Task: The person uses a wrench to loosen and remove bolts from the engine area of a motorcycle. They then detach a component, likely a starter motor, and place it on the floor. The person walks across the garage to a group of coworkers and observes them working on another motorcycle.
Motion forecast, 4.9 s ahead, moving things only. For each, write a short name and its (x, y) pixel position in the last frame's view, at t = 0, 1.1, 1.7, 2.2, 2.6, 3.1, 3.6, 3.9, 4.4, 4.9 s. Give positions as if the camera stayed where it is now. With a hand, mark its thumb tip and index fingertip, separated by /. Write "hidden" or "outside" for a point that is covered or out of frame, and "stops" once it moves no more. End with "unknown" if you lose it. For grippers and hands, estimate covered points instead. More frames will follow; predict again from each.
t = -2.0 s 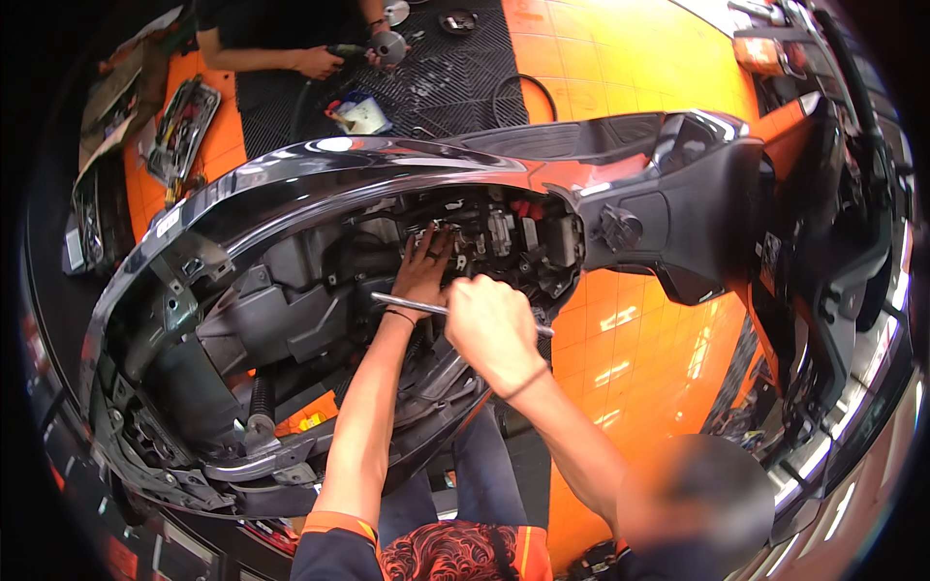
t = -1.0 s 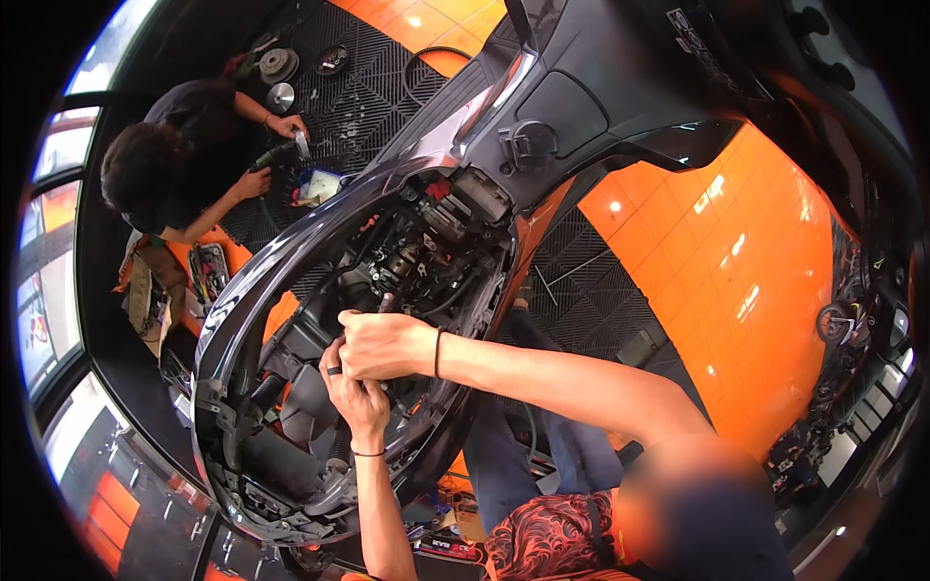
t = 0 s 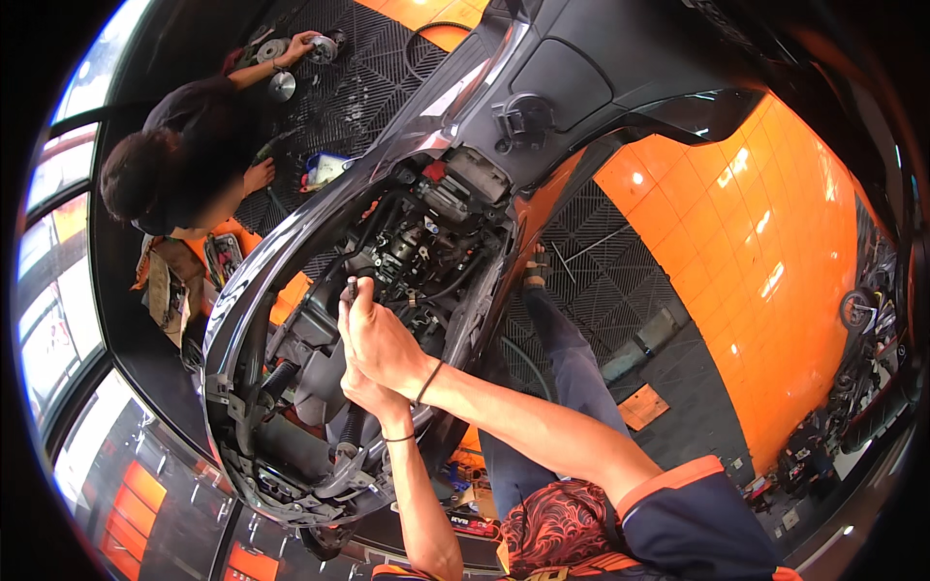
metal T-handle socket wrench: (355, 337) (336, 313) (357, 343) (368, 336) (373, 334) (357, 317) (352, 325) (377, 329) (355, 364) (360, 326)
left hand: (376, 349)/(369, 355) (302, 395)/(295, 367) (358, 352)/(334, 345) (316, 355)/(305, 332) (361, 342)/(354, 346) (383, 359)/(348, 314) (343, 356)/(341, 302) (328, 339)/(342, 373) (366, 370)/(333, 338) (352, 337)/(345, 312)
right hand: (345, 314)/(359, 299) (352, 360)/(318, 350) (353, 315)/(362, 310) (373, 299)/(375, 294) (373, 281)/(379, 276) (374, 284)/(376, 276) (375, 292)/(374, 281) (378, 279)/(382, 274) (349, 334)/(353, 329) (342, 297)/(354, 294)

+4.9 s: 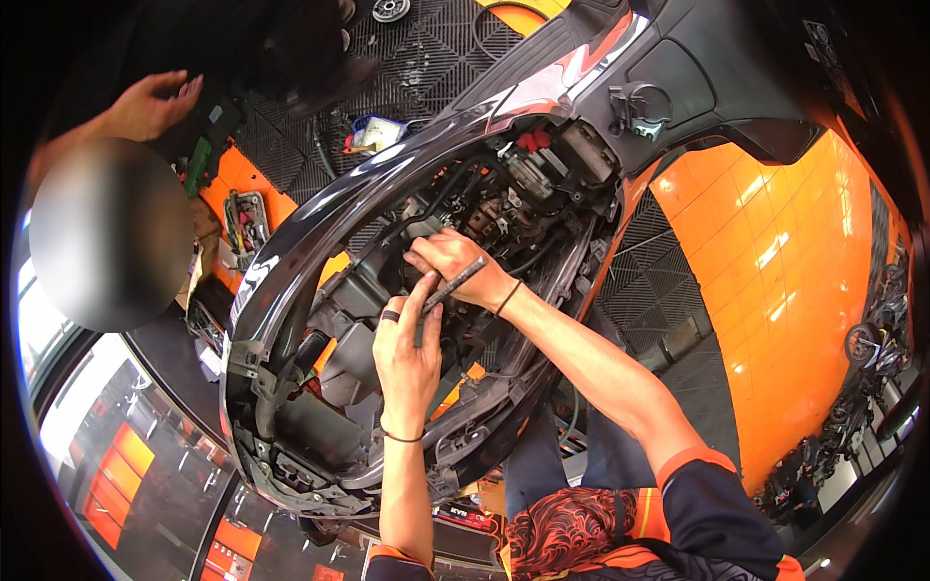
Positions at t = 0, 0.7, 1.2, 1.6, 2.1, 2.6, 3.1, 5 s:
metal T-handle socket wrench: (437, 296) (426, 302) (419, 298) (428, 290) (420, 288) (412, 303) (416, 292) (394, 287)
left hand: (432, 307)/(430, 277) (450, 314)/(429, 265) (447, 299)/(386, 293) (417, 276)/(389, 296) (386, 299)/(432, 312) (392, 300)/(381, 254) (414, 341)/(441, 286) (382, 299)/(395, 329)
right hand: (412, 262)/(426, 261) (413, 253)/(420, 246) (421, 319)/(435, 268) (405, 286)/(413, 272) (446, 291)/(425, 263) (427, 270)/(427, 255) (436, 267)/(430, 255) (427, 261)/(424, 248)

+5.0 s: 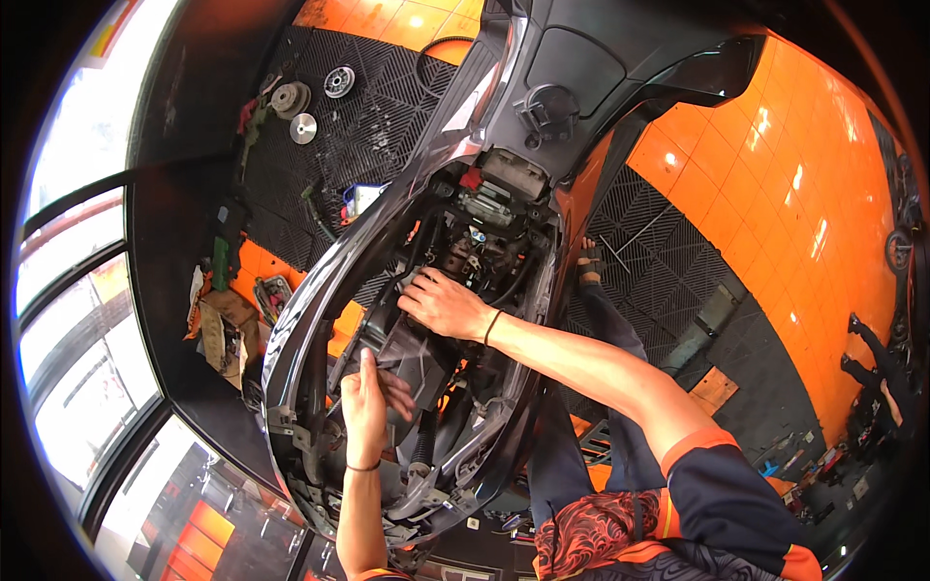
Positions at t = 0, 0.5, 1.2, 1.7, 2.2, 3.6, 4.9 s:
metal T-handle socket wrench: (389, 341) (382, 344) (388, 354) (392, 364) (394, 372) (392, 348) (384, 366)
left hand: (369, 356)/(388, 378) (374, 359)/(363, 353) (358, 351)/(372, 390) (383, 357)/(397, 391) (384, 372)/(404, 393) (431, 434)/(428, 436) (511, 440)/(498, 432)
right hand: (412, 313)/(408, 303) (411, 312)/(406, 301) (413, 315)/(411, 301) (414, 317)/(410, 306) (418, 324)/(420, 315) (423, 316)/(406, 310) (408, 345)/(383, 334)

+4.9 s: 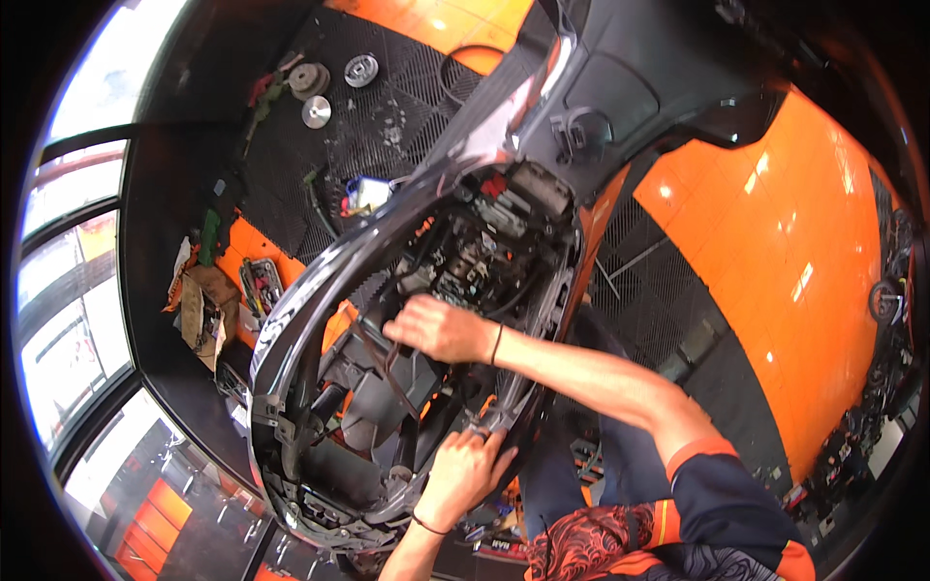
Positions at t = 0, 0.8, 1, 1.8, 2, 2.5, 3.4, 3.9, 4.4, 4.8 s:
metal T-handle socket wrench: (387, 366) (694, 353) (663, 344) (620, 269) stops
left hand: (509, 450)/(496, 441) (436, 259)/(436, 246) (431, 257)/(434, 244) (445, 272)/(445, 259) (543, 346)/(557, 324) (481, 272)/(471, 268) (473, 262)/(468, 258) (467, 258)/(461, 255) (471, 262)/(462, 252) (587, 345)/(589, 328)
right hand: (410, 347)/(386, 333) (685, 339)/(684, 326) (657, 350)/(654, 348) (640, 289)/(642, 281) (630, 294)/(615, 290) (634, 239)/(628, 238) (616, 309)/(619, 299) (609, 304)/(605, 297) (614, 306)/(612, 300) (641, 301)/(604, 298)

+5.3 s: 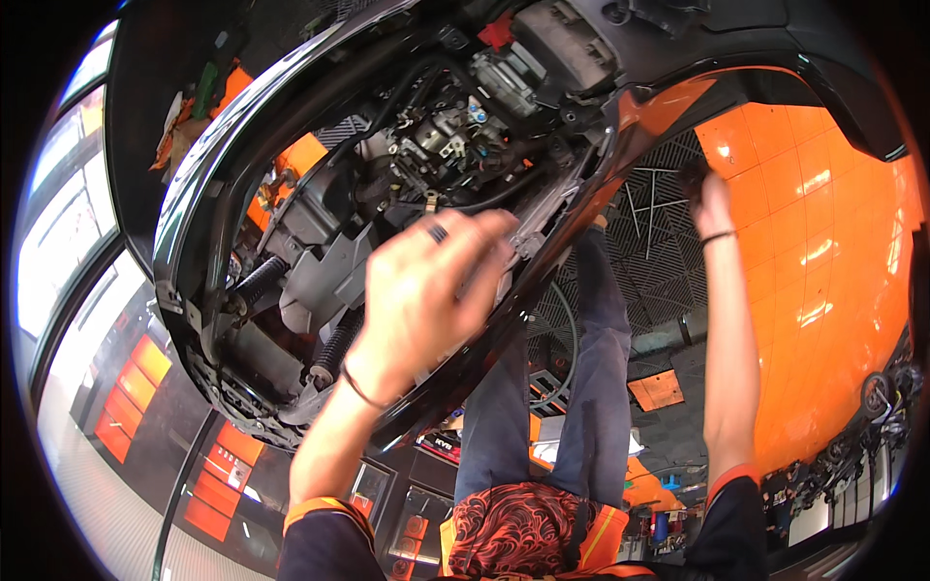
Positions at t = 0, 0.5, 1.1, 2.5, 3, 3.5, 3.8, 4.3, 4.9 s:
left hand: (494, 253)/(506, 227) (396, 174)/(382, 156) (432, 243)/(429, 238) (473, 168)/(405, 130) (463, 142)/(407, 141) (459, 134)/(413, 136) (454, 119)/(429, 132) (395, 230)/(385, 215) (577, 445)/(592, 439)
right hand: (697, 165)/(689, 161) (702, 168)/(707, 155) (475, 176)/(459, 155) (496, 86)/(469, 81) (488, 93)/(482, 87) (480, 96)/(463, 87) (485, 80)/(482, 78) (549, 135)/(527, 110) (567, 161)/(570, 136)

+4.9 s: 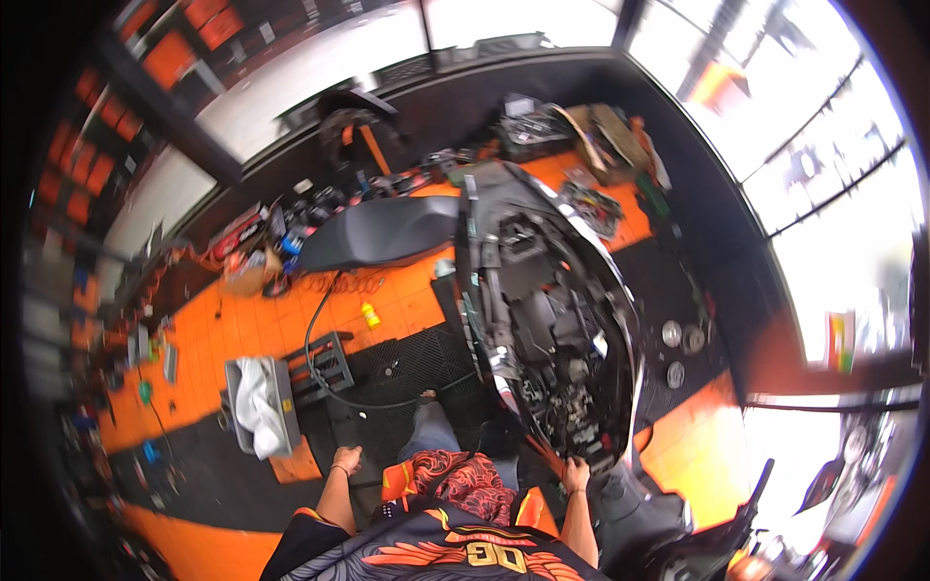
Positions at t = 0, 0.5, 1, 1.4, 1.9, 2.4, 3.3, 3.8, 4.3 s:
left hand: (360, 446)/(359, 454) (332, 437)/(335, 440) (301, 401)/(304, 406) (289, 343)/(290, 350) (329, 203)/(331, 208) (338, 196)/(338, 203) (516, 153)/(515, 155) (590, 219)/(596, 222) (586, 218)/(588, 217)
right hand: (568, 460)/(571, 459) (539, 404)/(559, 404) (549, 381)/(551, 396) (544, 399)/(551, 413) (513, 370)/(535, 391) (550, 241)/(567, 273) (524, 253)/(519, 274) unknown

